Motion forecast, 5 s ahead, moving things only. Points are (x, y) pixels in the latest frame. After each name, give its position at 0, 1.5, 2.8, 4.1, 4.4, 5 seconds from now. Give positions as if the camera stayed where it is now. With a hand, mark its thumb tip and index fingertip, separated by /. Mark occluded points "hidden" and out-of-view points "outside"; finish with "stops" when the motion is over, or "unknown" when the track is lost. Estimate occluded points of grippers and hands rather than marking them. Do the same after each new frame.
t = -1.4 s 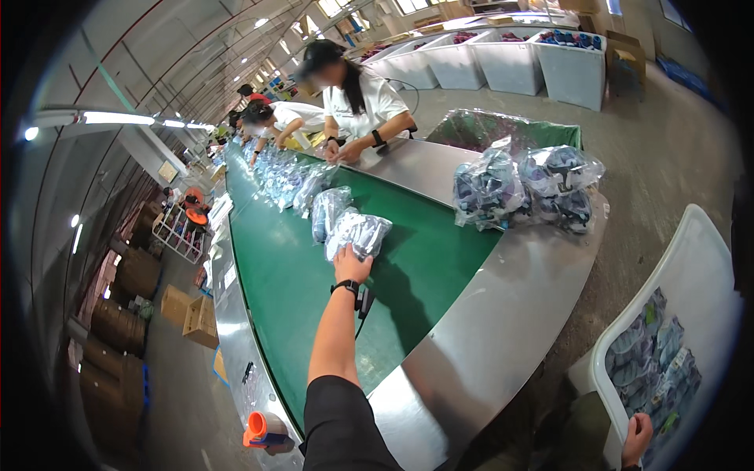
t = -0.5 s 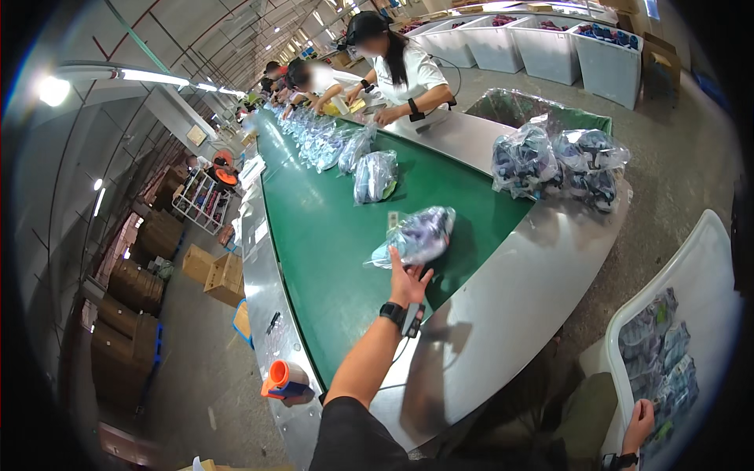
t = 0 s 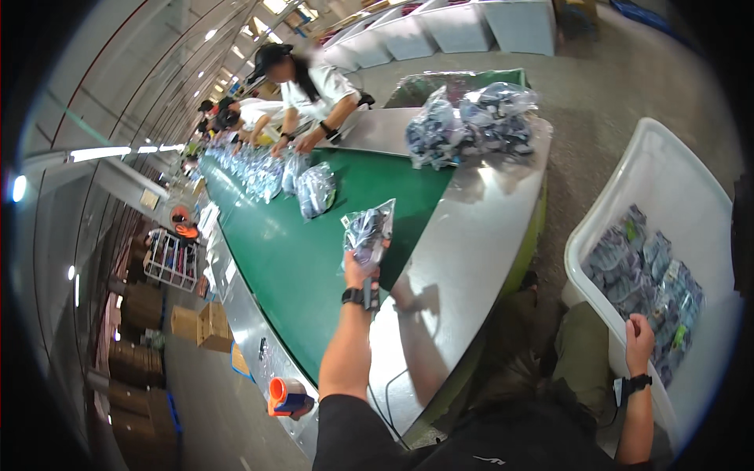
bagged pair of blue and purple shoes with green tag: (369, 234) (542, 387) (542, 391) (559, 387) (609, 363) (652, 330)
left hand: (353, 248)/(361, 251) (516, 383)/(521, 344) (528, 385)/(523, 351) (546, 388)/(546, 340) (541, 361)/(545, 325) (478, 332)/(479, 318)
right hand: (632, 322)/(633, 319) (574, 386)/(577, 361) (570, 376)/(574, 372) (593, 355)/(590, 339) (629, 332)/(623, 319) (662, 361)/(669, 359)

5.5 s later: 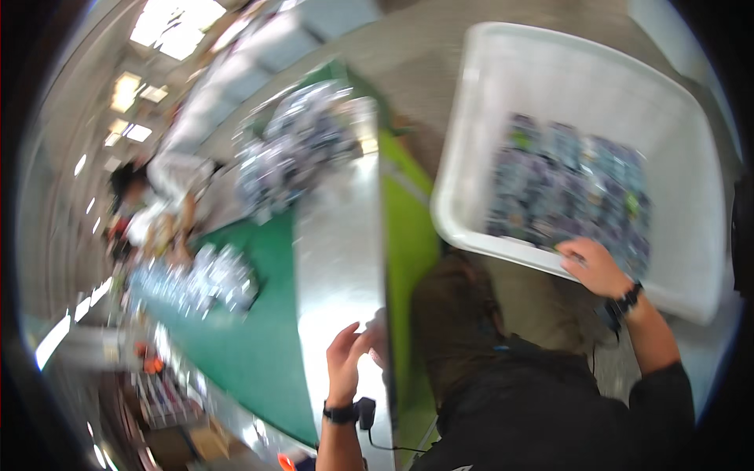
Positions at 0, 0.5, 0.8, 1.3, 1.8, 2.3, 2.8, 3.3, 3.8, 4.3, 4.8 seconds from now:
bagged pair of blue and purple shoes with white labels: (233, 278) (233, 278) (244, 281) (249, 284) (318, 321) (375, 332) (409, 355) (497, 355) (554, 320) (565, 185) (557, 230)
left hand: (363, 336)/(358, 322) (263, 293)/(252, 295) (241, 296)/(234, 307) (274, 308)/(262, 309) (298, 340)/(288, 327) (348, 361)/(322, 327) (371, 376)/(357, 327) (446, 342)/(462, 320) (418, 338)/(422, 312) (355, 333)/(352, 324) (359, 334)/(358, 325)
right hand: (569, 261)/(567, 249) (562, 245)/(564, 245) (568, 244)/(569, 245) (562, 244)/(565, 245) (557, 246)/(559, 246) (557, 249)/(559, 247) (557, 251)/(558, 244) (528, 260)/(516, 270) (563, 268)/(549, 255) (588, 190)/(589, 186) (574, 241)/(570, 235)

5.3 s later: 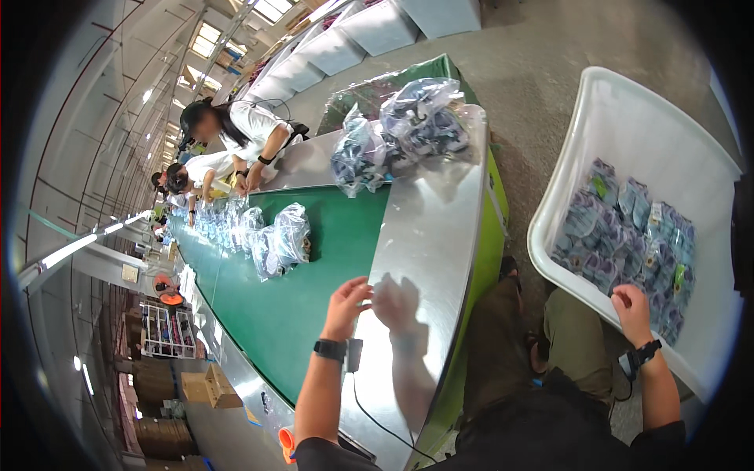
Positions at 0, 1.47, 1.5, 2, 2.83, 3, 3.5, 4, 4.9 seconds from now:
bagged pair of blue and purple shoes with tan tag: (289, 239) (353, 258) (351, 257) (374, 288) (525, 395) (558, 400) (645, 239) (610, 267) (594, 261)
left hand: (364, 286)/(366, 279) (332, 267)/(352, 264) (330, 270)/(350, 266) (327, 304)/(357, 279) (489, 369)/(517, 365) (532, 369)/(541, 370) (426, 305)/(429, 298) (419, 307)/(424, 300) (417, 321)/(420, 320)
right hand: (618, 298)/(619, 294) (616, 295)/(620, 293) (615, 296)/(619, 293) (614, 298)/(619, 292) (594, 342)/(576, 328) (587, 372)/(576, 350) (672, 240)/(671, 228) (643, 284)/(640, 278) (601, 254)/(607, 263)

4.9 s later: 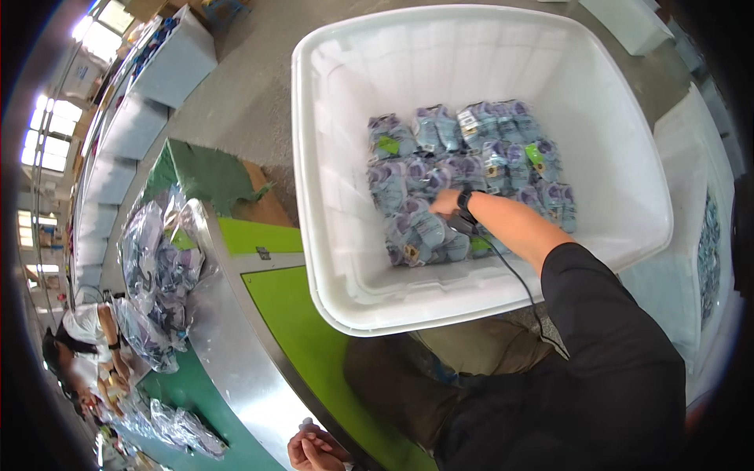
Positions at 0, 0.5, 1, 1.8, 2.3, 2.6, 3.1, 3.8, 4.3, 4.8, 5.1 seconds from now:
bagged pair of blue and purple shoes with tan tag: (424, 232) (408, 229) (393, 195) (465, 281) (465, 281) (465, 281) (465, 281) (465, 281) (376, 203) (381, 201) (382, 199)
large white plastic bin: (475, 168) (475, 168) (475, 168) (475, 168) (505, 166) (503, 170) (495, 161) (458, 190) stops
left hand: (305, 438)/(307, 435) (308, 445)/(311, 437) (308, 442)/(311, 435) (301, 426)/(307, 423) (359, 341)/(340, 318) (335, 307)/(315, 294) (366, 303)/(348, 271) (265, 383)/(243, 365) (266, 398)/(245, 380) (268, 399)/(243, 382) (267, 393)/(244, 375)
right hand: (429, 213)/(442, 215) (421, 231)/(435, 234) (418, 209)/(428, 221) (536, 240)/(533, 228) (598, 276)/(606, 248) (583, 298)/(595, 272) (527, 328)/(541, 308) (449, 167)/(451, 170) (400, 199)/(401, 185) (394, 205)/(394, 182) (422, 236)/(421, 225)

